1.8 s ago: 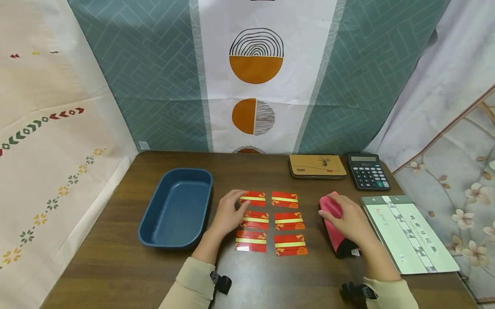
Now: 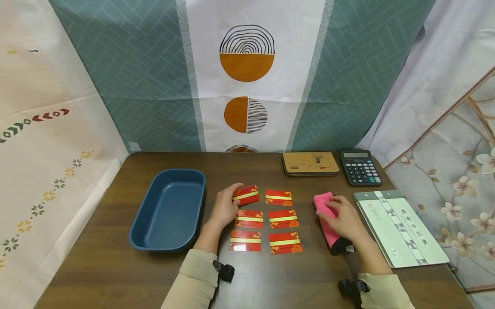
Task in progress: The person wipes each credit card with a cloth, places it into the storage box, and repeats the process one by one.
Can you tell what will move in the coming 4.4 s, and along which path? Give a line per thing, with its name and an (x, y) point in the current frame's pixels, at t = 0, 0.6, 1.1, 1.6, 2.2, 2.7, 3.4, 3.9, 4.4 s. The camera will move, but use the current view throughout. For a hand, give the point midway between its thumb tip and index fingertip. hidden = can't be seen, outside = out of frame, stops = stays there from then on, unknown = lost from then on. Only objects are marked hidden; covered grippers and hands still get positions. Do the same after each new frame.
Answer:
red card with gold stripe: (246, 196) (252, 194) (260, 195) (260, 193) (270, 194) (273, 194) (272, 195) (273, 195) (267, 187)
pink and black cloth: (333, 223) (334, 222) (325, 216) (310, 214) (299, 211) (299, 207) (299, 206) (294, 206) (310, 201)
left hand: (239, 192) (246, 192) (249, 191) (247, 188) (258, 189) (263, 192) (262, 192) (263, 189) (251, 184)
right hand: (322, 209) (324, 206) (319, 193) (305, 189) (290, 190) (289, 186) (292, 185) (290, 184) (307, 180)

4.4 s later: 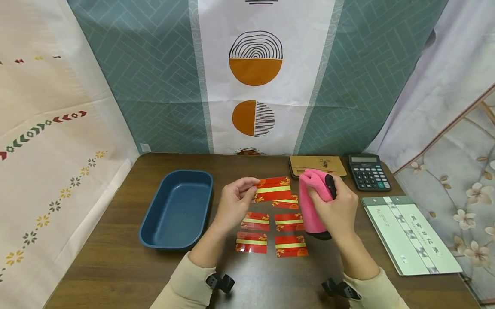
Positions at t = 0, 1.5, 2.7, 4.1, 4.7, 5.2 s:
red card with gold stripe: (273, 189) (274, 198) (273, 199) (266, 199) (203, 179) (194, 190)
pink and black cloth: (316, 203) (293, 213) (292, 213) (300, 213) (308, 211) (309, 211)
left hand: (257, 185) (270, 202) (269, 196) (249, 197) (187, 178) (179, 187)
right hand: (313, 182) (286, 193) (288, 193) (293, 189) (304, 185) (306, 186)

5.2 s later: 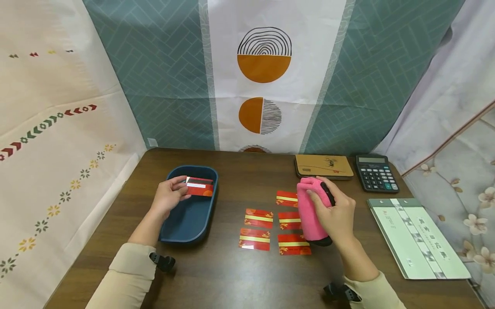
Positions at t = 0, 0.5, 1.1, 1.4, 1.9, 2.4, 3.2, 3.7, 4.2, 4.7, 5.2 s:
red card with gold stripe: (288, 199) (288, 199) (288, 199) (288, 199) (288, 199) (287, 200) (282, 190) (288, 192) (277, 193) stops
pink and black cloth: (314, 210) (318, 209) (332, 207) (334, 209) (336, 212) (336, 213) (323, 211) (315, 207) (297, 210) (303, 211) (298, 210)
left hand: (184, 182) (186, 185) (241, 177) (268, 187) (280, 196) (281, 197) (274, 190) (278, 187) (276, 189) stops
right hand: (312, 185) (316, 184) (335, 179) (339, 180) (337, 183) (337, 185) (324, 184) (313, 181) (293, 186) (297, 188) (292, 188)

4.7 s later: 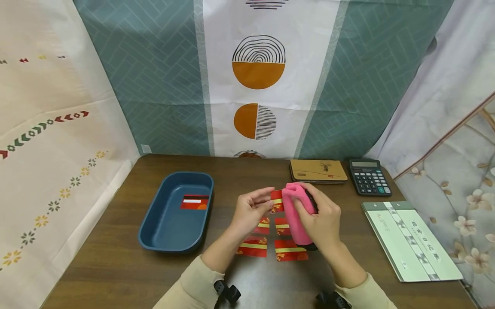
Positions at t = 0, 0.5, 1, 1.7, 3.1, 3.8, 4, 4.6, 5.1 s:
pink and black cloth: (299, 215) (295, 215) (290, 217) (313, 211) (298, 214) (287, 216) (300, 211) (303, 209) (300, 213)
left hand: (273, 197) (274, 196) (274, 198) (261, 193) (256, 192) (267, 196) stops
right hand: (294, 193) (289, 193) (285, 195) (310, 186) (294, 190) (281, 193) (293, 187) (296, 186) (292, 191)

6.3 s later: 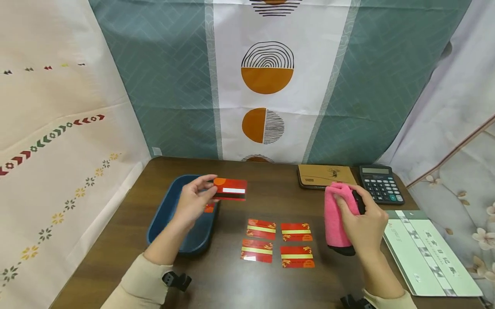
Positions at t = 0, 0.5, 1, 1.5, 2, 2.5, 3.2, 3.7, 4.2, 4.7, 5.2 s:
red card with gold stripe: (230, 190) (198, 195) (200, 202) stops
red card with gold stripe: (261, 229) (261, 229) (261, 229) (261, 229) (261, 229) (261, 229) (259, 222) (256, 221) (258, 219) (258, 212) (268, 206)
pink and black cloth: (340, 218) (334, 219) (332, 219) (333, 219) (336, 221) (335, 223) (330, 224) (328, 226) (331, 226) (330, 226) (316, 227)
left hand: (215, 184) (185, 190) (188, 197) (190, 192) (226, 194) (257, 217) (255, 218) (251, 220) (254, 219) (248, 208) (256, 203)
right hand: (343, 190) (335, 192) (333, 192) (334, 191) (337, 193) (334, 196) (328, 199) (325, 200) (328, 200) (327, 201) (311, 203)

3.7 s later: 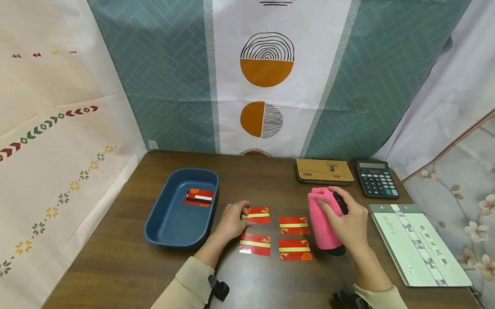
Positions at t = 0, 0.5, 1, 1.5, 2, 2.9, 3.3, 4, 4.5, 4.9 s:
red card with gold stripe: (256, 215) (256, 214) (255, 207) (267, 201) (277, 205) (274, 208) (278, 204) (277, 209) (273, 203) (270, 202)
pink and black cloth: (326, 221) (329, 221) (328, 221) (315, 222) (304, 221) (294, 221) (302, 223) (302, 220) (317, 216) (318, 217)
left hand: (249, 215) (252, 213) (246, 202) (255, 198) (268, 201) (273, 203) (269, 203) (269, 205) (258, 201) (257, 202)
right hand: (324, 195) (327, 195) (325, 196) (310, 198) (298, 198) (286, 201) (297, 200) (296, 199) (314, 192) (315, 192)

